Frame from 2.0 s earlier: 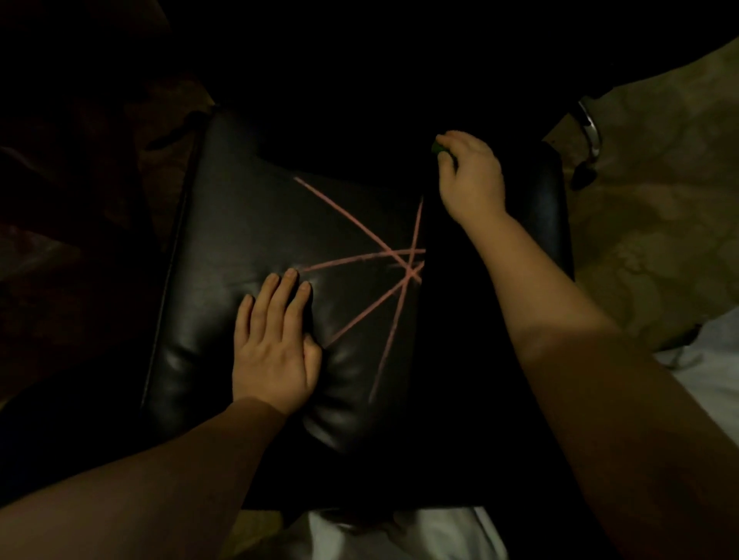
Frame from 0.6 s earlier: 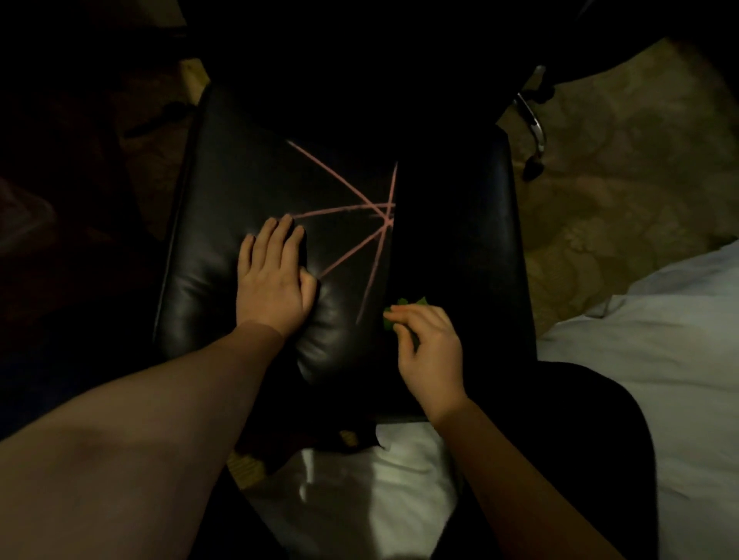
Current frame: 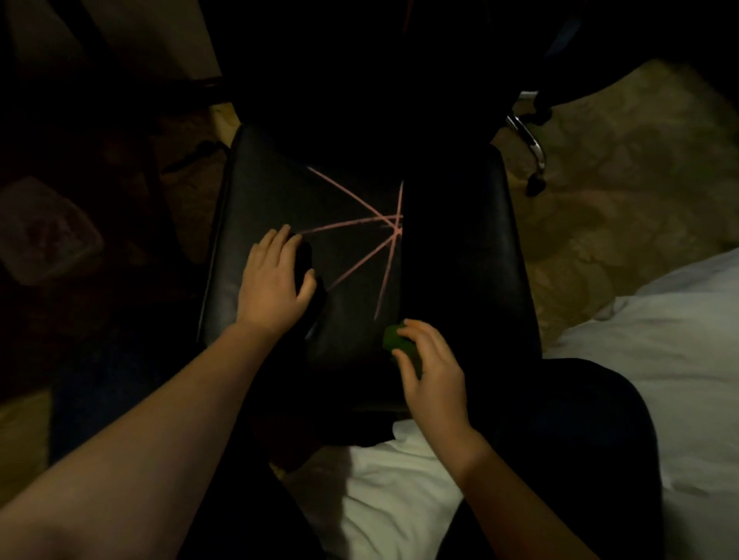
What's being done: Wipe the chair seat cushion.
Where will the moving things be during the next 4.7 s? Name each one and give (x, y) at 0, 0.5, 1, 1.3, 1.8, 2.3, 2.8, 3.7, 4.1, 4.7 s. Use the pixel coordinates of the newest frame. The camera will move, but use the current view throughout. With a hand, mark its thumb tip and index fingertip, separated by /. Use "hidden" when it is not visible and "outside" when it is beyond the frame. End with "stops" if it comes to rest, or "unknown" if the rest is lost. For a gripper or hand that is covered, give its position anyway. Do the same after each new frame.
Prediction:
small green cloth: (400, 341) (391, 326) (399, 227) (406, 188) (407, 159) (403, 158) (402, 226) (381, 347) (373, 339) (392, 235)
right hand: (403, 352)/(400, 334) (400, 338)/(388, 324) (409, 229)/(401, 220) (412, 187)/(406, 179) (417, 127)/(413, 120) (398, 159)/(402, 147) (411, 229)/(400, 220) (398, 353)/(383, 340) (388, 353)/(373, 336) (400, 240)/(389, 233)

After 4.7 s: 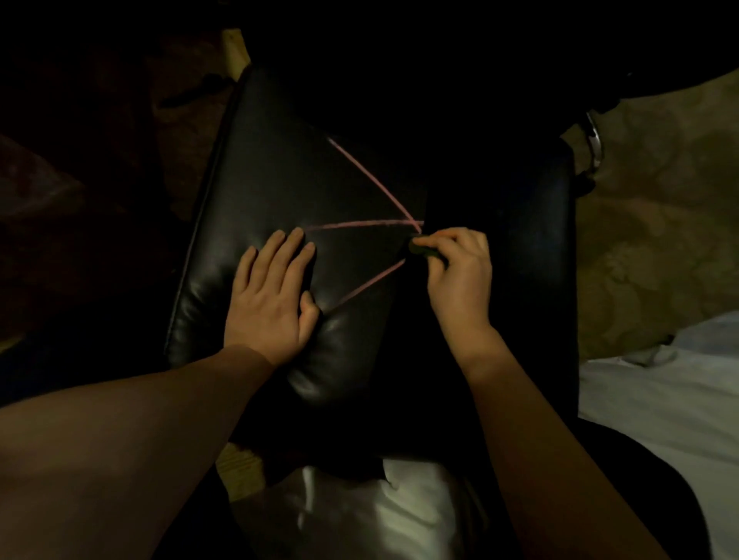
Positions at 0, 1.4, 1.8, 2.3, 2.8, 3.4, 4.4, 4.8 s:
small green cloth: (424, 248) (435, 152) (424, 219) (398, 333) (361, 437) (369, 402) (419, 162) (427, 114)
left hand: (307, 293)/(304, 245) (305, 292)/(303, 244) (306, 290)/(303, 243) (307, 289)/(305, 245) (307, 289)/(305, 245) (285, 272)/(271, 226) (278, 273)/(267, 225) (277, 273)/(265, 226)
right hand: (432, 256)/(420, 245) (449, 154)/(433, 134) (441, 223)/(420, 204) (416, 342)/(394, 325) (372, 443)/(352, 428) (384, 416)/(363, 405) (436, 163)/(418, 150) (440, 114)/(429, 95)

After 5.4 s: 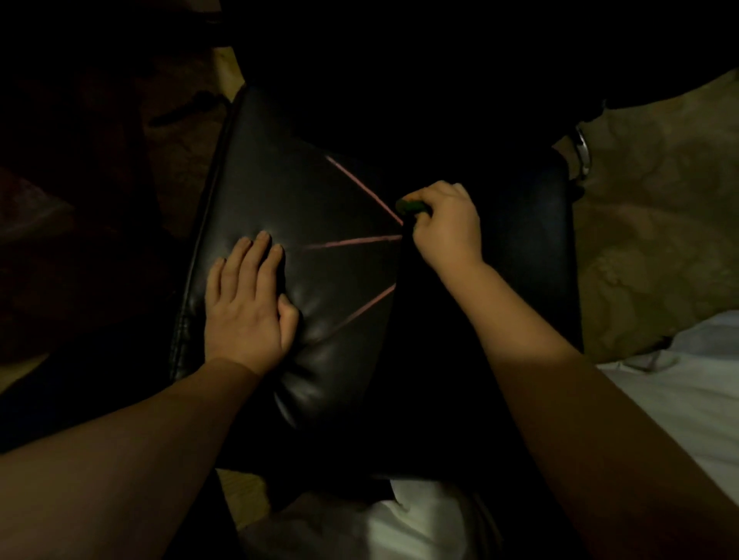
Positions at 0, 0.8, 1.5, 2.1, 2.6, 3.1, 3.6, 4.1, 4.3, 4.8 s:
small green cloth: (412, 208) (363, 406) (356, 431) (396, 293) (405, 192) (412, 134) (392, 188) (389, 281) (383, 330) (352, 439)
right hand: (429, 206)/(408, 193) (383, 421)/(356, 402) (372, 437)/(355, 417) (408, 298)/(392, 285) (418, 192)/(405, 180) (425, 138)/(421, 113) (406, 194)/(391, 176) (407, 292)/(386, 273) (400, 354)/(379, 332) (349, 465)/(330, 441)

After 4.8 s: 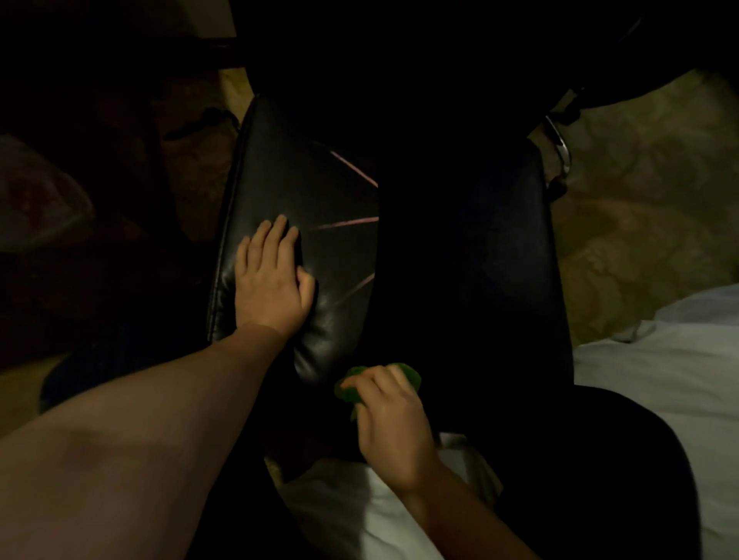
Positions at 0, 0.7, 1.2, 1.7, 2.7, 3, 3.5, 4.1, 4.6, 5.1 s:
small green cloth: (364, 387) (374, 310) (388, 189) (390, 116) (379, 231) (369, 300) (331, 402) (380, 355) (336, 352) (288, 365)
left hand: (300, 268)/(288, 232) (299, 268)/(288, 230) (298, 268)/(287, 231) (296, 271)/(286, 231) (298, 267)/(288, 230) (301, 267)/(289, 230) (300, 267)/(291, 233) (287, 280)/(283, 243) (285, 296)/(274, 262) (274, 297)/(272, 262)
right hand: (362, 408)/(345, 389) (380, 327)/(367, 308) (396, 189)/(385, 179) (399, 117)/(391, 103) (389, 229)/(375, 219) (382, 301)/(363, 289) (338, 399)/(318, 387) (375, 358)/(392, 331) (363, 368)/(353, 341) (296, 369)/(296, 367)

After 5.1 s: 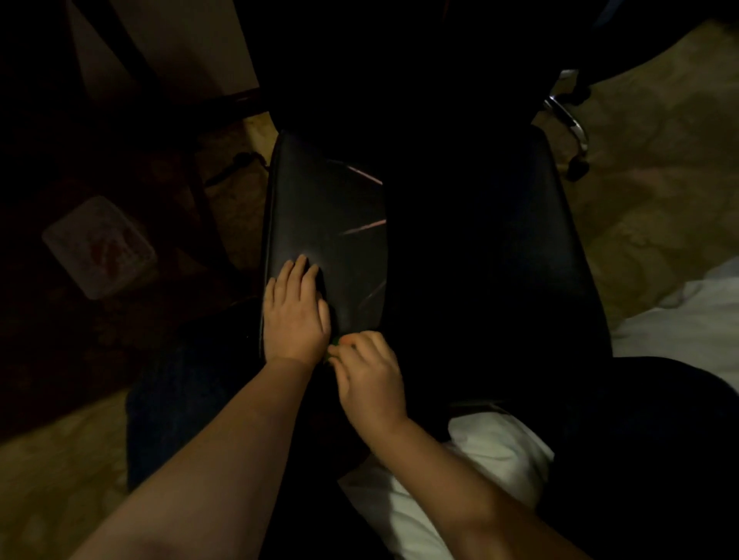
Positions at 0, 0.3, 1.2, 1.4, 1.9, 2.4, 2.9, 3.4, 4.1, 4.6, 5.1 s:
small green cloth: (335, 353) (366, 335) (391, 242) (390, 209) (381, 138) (373, 138) (382, 191) (381, 301) (368, 361) (377, 303) (376, 201)
left hand: (315, 298)/(310, 269) (315, 299)/(310, 268) (332, 275)/(321, 249) (330, 275)/(320, 238) (330, 277)/(320, 239) (329, 276)/(319, 239) (331, 274)/(320, 239) (333, 275)/(323, 243) (305, 270)/(291, 247) (311, 271)/(298, 244) (312, 271)/(297, 243)
right hand: (342, 356)/(342, 354) (372, 343)/(369, 343) (399, 248)/(389, 242) (394, 210)/(386, 205) (386, 131)/(379, 126) (382, 133)/(374, 126) (390, 184)/(376, 178) (396, 294)/(377, 295) (368, 363)/(359, 350) (384, 311)/(380, 302) (383, 196)/(381, 192)

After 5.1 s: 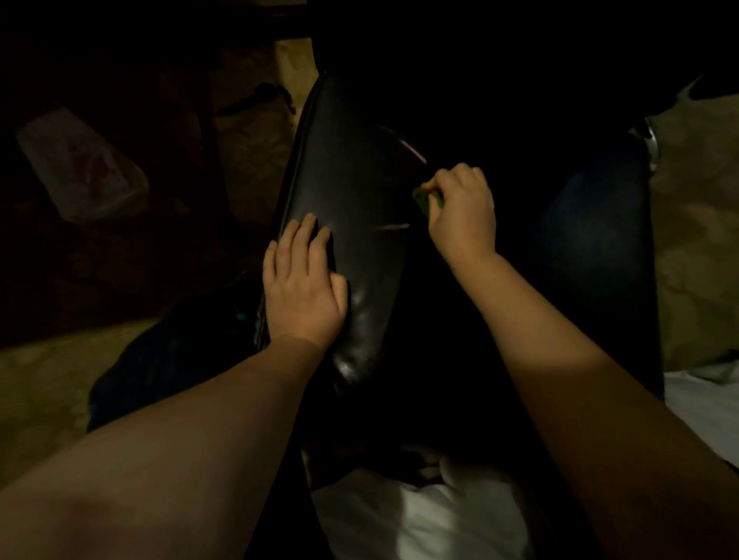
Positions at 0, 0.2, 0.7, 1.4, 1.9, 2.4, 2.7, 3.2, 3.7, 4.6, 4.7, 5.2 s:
small green cloth: (426, 197) (432, 159) (429, 108) (417, 207) (387, 335) (360, 404) (393, 358) (382, 306) (414, 174) (417, 106) (416, 112) (402, 211)
right hand: (437, 194)/(435, 187) (445, 153)/(440, 143) (446, 103)/(438, 85) (436, 203)/(419, 192) (404, 339)/(382, 330) (364, 396)/(348, 382) (392, 364)/(399, 349) (399, 327)/(382, 305) (432, 180)/(417, 164) (435, 114)/(419, 86) (433, 119)/(420, 93) (429, 216)/(401, 201)

